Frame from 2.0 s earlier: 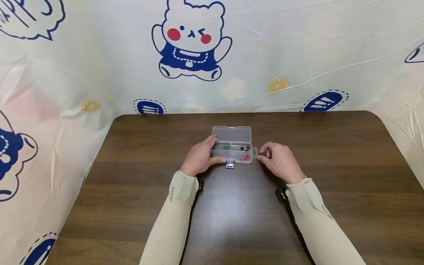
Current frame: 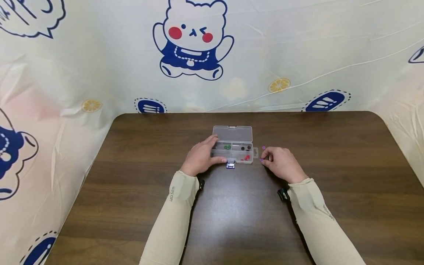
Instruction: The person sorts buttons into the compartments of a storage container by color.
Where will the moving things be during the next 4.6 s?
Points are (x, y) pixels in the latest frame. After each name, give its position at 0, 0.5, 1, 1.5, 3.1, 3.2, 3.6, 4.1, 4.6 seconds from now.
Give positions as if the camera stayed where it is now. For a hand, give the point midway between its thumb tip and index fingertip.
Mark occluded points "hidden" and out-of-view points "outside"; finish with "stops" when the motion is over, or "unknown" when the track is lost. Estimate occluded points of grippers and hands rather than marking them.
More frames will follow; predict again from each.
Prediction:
small purple button: (262, 160) (257, 163) (256, 161) (259, 161) (254, 155) (253, 154) (247, 152) (240, 152) (234, 153)
right hand: (257, 161) (256, 161) (251, 163) (254, 163) (249, 157) (248, 156) (242, 155) (235, 154) (229, 155)

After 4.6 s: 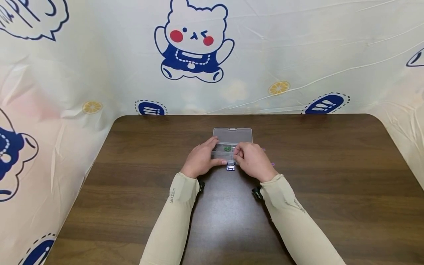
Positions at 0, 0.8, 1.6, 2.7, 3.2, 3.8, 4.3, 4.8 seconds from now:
right hand: (229, 157) (223, 156) (223, 157) (240, 149) (250, 144) (257, 144) (259, 148) (258, 150)

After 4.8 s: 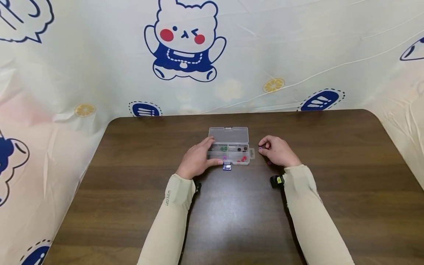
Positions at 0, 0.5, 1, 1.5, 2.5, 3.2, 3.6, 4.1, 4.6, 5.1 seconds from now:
small purple button: (260, 147) (260, 148) (260, 147) (261, 148) (260, 146) (259, 144) (258, 143) (253, 143) (248, 145) (239, 148)
right hand: (254, 149) (254, 149) (255, 149) (255, 149) (255, 147) (255, 145) (253, 144) (249, 144) (243, 146) (234, 150)

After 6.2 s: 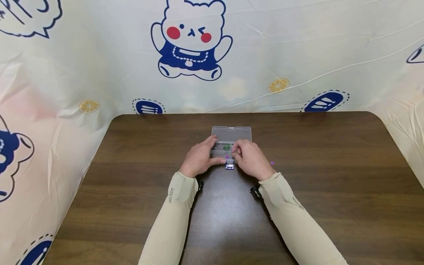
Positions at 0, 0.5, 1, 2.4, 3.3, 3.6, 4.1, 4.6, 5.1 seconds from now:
right hand: (228, 154) (222, 155) (220, 156) (234, 152) (252, 155) (259, 158) (265, 161) stops

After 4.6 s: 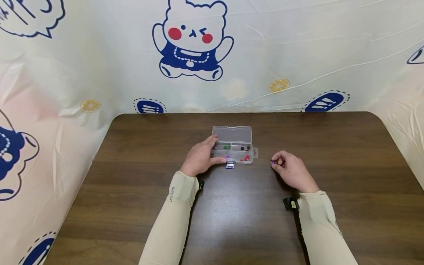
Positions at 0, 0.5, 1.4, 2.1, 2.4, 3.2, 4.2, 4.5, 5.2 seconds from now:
small purple button: (272, 162) (272, 161) (272, 161) (271, 162) (272, 162) (271, 162) (269, 158) (267, 156) (259, 154)
right hand: (267, 163) (267, 163) (267, 163) (267, 164) (267, 163) (267, 164) (265, 160) (263, 158) (255, 155)

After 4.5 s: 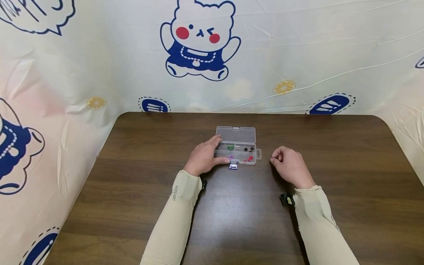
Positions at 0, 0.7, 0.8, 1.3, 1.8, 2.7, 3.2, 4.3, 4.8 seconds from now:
small purple button: (271, 158) (263, 155) (262, 154) (254, 153) (247, 152) (235, 152) (230, 152) (224, 151) (225, 152)
right hand: (267, 159) (259, 155) (257, 155) (250, 155) (242, 154) (230, 153) (224, 153) (219, 153) (219, 153)

